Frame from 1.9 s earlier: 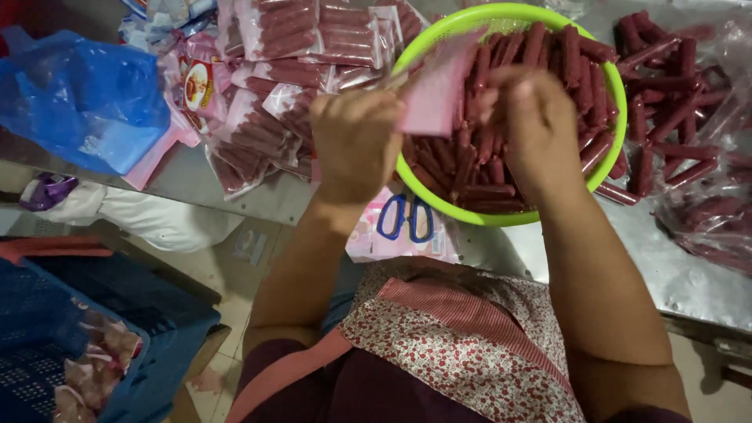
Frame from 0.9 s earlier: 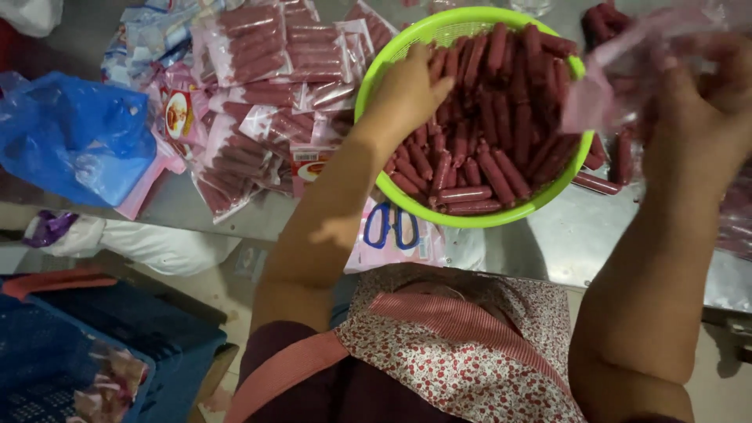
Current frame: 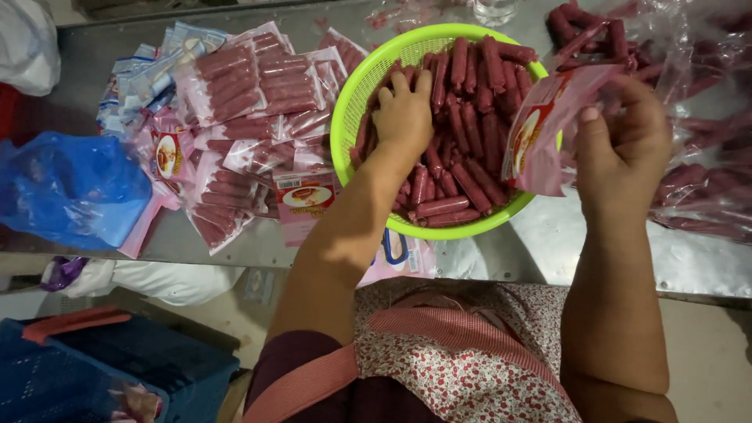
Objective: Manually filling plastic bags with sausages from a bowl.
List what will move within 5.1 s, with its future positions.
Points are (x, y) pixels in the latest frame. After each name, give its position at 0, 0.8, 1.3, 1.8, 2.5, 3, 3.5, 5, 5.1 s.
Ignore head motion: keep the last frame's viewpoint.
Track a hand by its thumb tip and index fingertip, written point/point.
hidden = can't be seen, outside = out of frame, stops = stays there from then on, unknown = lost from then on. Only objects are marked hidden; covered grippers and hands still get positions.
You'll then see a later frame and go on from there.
pink printed plastic bag: (559, 127) (514, 138) (450, 119) (430, 158) (432, 152) (439, 150) (446, 161) (431, 127) (433, 127)
handful of red sausages: hidden (406, 95) (356, 123) (383, 144) (405, 134) (429, 128) hidden (431, 129) (433, 129)
left hand: (416, 119)/(425, 73) (412, 110)/(420, 85) (363, 142)/(366, 89) (398, 176)/(407, 111) (418, 162)/(417, 111) (418, 80)/(408, 57) (432, 167)/(450, 151) (419, 124)/(400, 107) (404, 117)/(399, 112)
right hand: (590, 111)/(609, 86) (549, 116)/(548, 97) (470, 95)/(463, 72) (419, 103)/(409, 105) (439, 101)/(427, 103) (441, 96)/(440, 118) (430, 116)/(428, 115) (452, 103)/(431, 101) (454, 106)/(432, 105)

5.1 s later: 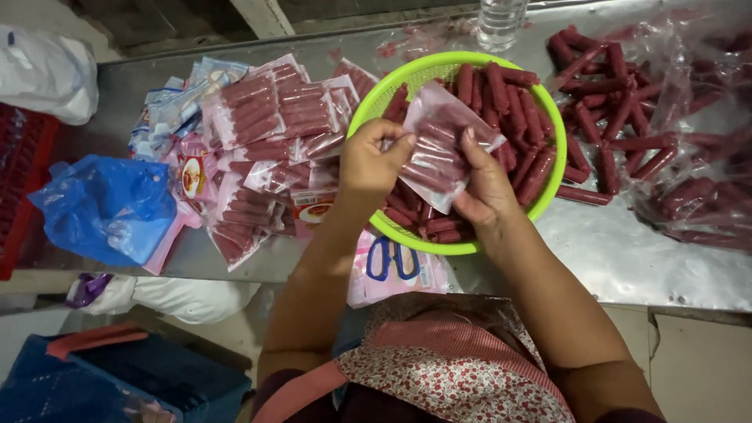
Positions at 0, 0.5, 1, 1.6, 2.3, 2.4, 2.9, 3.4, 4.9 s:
pink printed plastic bag: (444, 146) (438, 147) (409, 145) (268, 101) stops
pink printed plastic bag: (311, 213) (311, 213) (311, 213) (311, 213) (329, 196) (332, 197) (290, 175) (362, 181) (562, 162)
handful of red sausages: (444, 148) (437, 154) (408, 148) (270, 101) stops
left hand: (416, 137)/(411, 133) (410, 127)/(404, 124) (391, 131)/(399, 125) (248, 100)/(228, 74) (334, 203)/(315, 192) (328, 201)/(319, 198) (296, 199)/(274, 193) (348, 213)/(309, 182) (422, 142)/(428, 112)
right hand: (463, 126)/(442, 126) (482, 116)/(431, 132) (470, 129)/(429, 126) (420, 163)/(406, 156) (424, 167)/(410, 159) (421, 171)/(405, 163) (349, 225)/(335, 221) (384, 183)/(388, 176) (607, 134)/(601, 128)

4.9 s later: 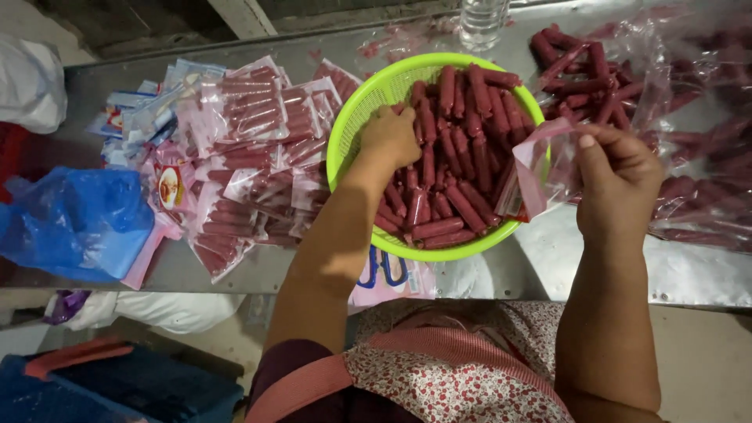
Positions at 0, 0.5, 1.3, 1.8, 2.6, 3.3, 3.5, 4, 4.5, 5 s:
pink printed plastic bag: (543, 168) (553, 169) (509, 169) (410, 155) (399, 176) (407, 172) (404, 178) (410, 173) (392, 144) (398, 151)
handful of red sausages: hidden (391, 127) (392, 129) (356, 160) (363, 153) (392, 171) (396, 171) (394, 161) (393, 149) (394, 155)
left hand: (404, 146)/(409, 114) (395, 145)/(393, 125) (394, 149)/(397, 126) (355, 206)/(358, 155) (373, 179)/(370, 144) (405, 193)/(399, 154) (409, 182)/(403, 150) (404, 174)/(406, 167) (373, 141)/(370, 99) (373, 183)/(373, 126)
right hand: (587, 137)/(581, 131) (606, 128)/(600, 116) (558, 122)/(548, 112) (416, 117)/(409, 107) (398, 125)/(389, 123) (410, 119)/(402, 115) (398, 129)/(392, 122) (393, 142)/(386, 135) (409, 160)/(398, 141) (399, 167)/(393, 143)

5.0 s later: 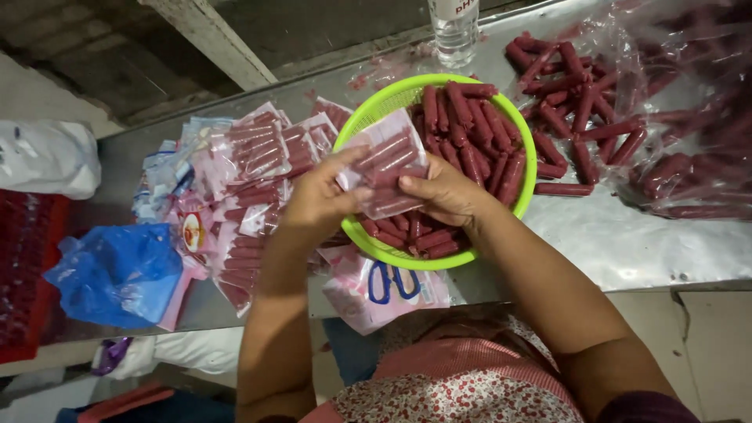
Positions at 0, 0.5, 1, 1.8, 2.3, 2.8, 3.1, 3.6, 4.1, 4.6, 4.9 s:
pink printed plastic bag: (385, 165) (400, 165) (415, 154) (418, 158) (424, 155) (421, 159) (421, 160) (421, 162) (414, 161) (419, 164) (335, 83)
handful of red sausages: (389, 170) (400, 171) (416, 160) (418, 163) (425, 158) (422, 165) (422, 166) (423, 168) (416, 167) (416, 170) (336, 89)
left hand: (371, 197)/(365, 147) (363, 171)/(360, 134) (406, 167)/(372, 142) (390, 203)/(368, 209) (390, 189)/(384, 189) (396, 202)/(373, 163) (390, 206)/(381, 201) (397, 210)/(387, 194) (367, 204)/(359, 200) (393, 154)/(385, 154) (309, 74)/(309, 73)
right hand: (396, 181)/(388, 159) (407, 173)/(405, 146) (429, 137)/(420, 137) (430, 132)/(413, 141) (443, 124)/(419, 129) (435, 125)/(408, 138) (441, 121)/(406, 141) (439, 124)/(406, 140) (442, 130)/(404, 134) (436, 142)/(423, 151) (444, 129)/(421, 135)

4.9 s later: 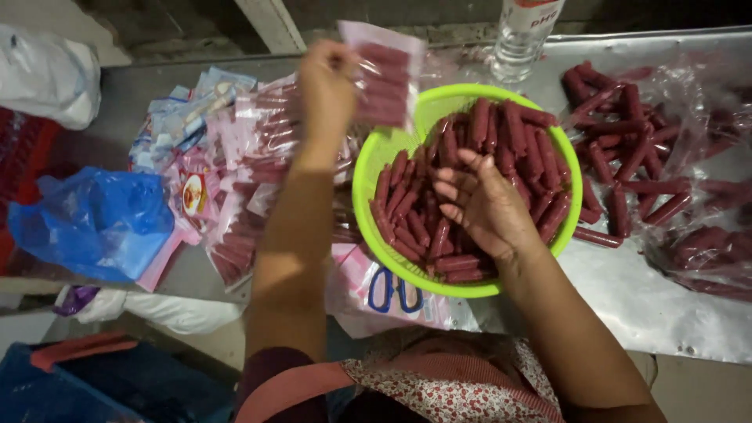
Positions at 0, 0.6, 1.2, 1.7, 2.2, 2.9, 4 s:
pink printed plastic bag: (381, 76) (366, 102) stops
pink printed plastic bag: hidden hidden (356, 281) (356, 269) (298, 227) (321, 215) (489, 220)
handful of red sausages: (381, 83) (367, 103) stops
left hand: (355, 60)/(356, 60) (322, 102)/(341, 78) (357, 271)/(342, 266) (341, 256)/(334, 259) (266, 241)/(263, 226) (294, 256)/(281, 254) (462, 224)/(465, 222)
right hand: (491, 157)/(461, 154) (474, 164)/(458, 157) (452, 187)/(445, 175) (374, 340)/(360, 308) (375, 313)/(364, 287) (368, 253)/(349, 267) (502, 193)/(492, 218)

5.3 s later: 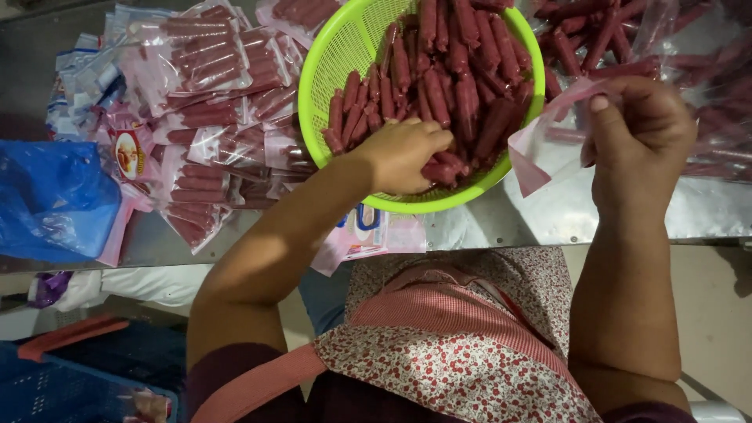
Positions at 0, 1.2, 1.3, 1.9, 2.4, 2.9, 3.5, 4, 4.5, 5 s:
pink printed plastic bag: (557, 135) (430, 88) (430, 96) (415, 127) (402, 126) (397, 109) (381, 97) (336, 129) (324, 150) (402, 187)
handful of red sausages: (439, 167) (378, 148) (368, 146) (369, 140) (377, 102) (394, 97) (387, 100) (347, 136) (329, 158) (400, 197)
left hand: (427, 179)/(442, 161) (384, 162)/(416, 142) (351, 180)/(374, 161) (383, 147)/(375, 136) (398, 122)/(393, 97) (383, 77)/(375, 76) (360, 94)/(370, 70) (310, 133)/(319, 106) (296, 158)/(299, 117) (394, 197)/(406, 151)
right hand: (596, 97)/(605, 98) (406, 65)/(399, 49) (402, 75)/(391, 60) (391, 87)/(382, 86) (396, 69)/(386, 68) (407, 54)/(398, 60) (414, 182)/(419, 179) (391, 290)/(382, 280) (379, 278)/(380, 280) (421, 200)/(406, 165)

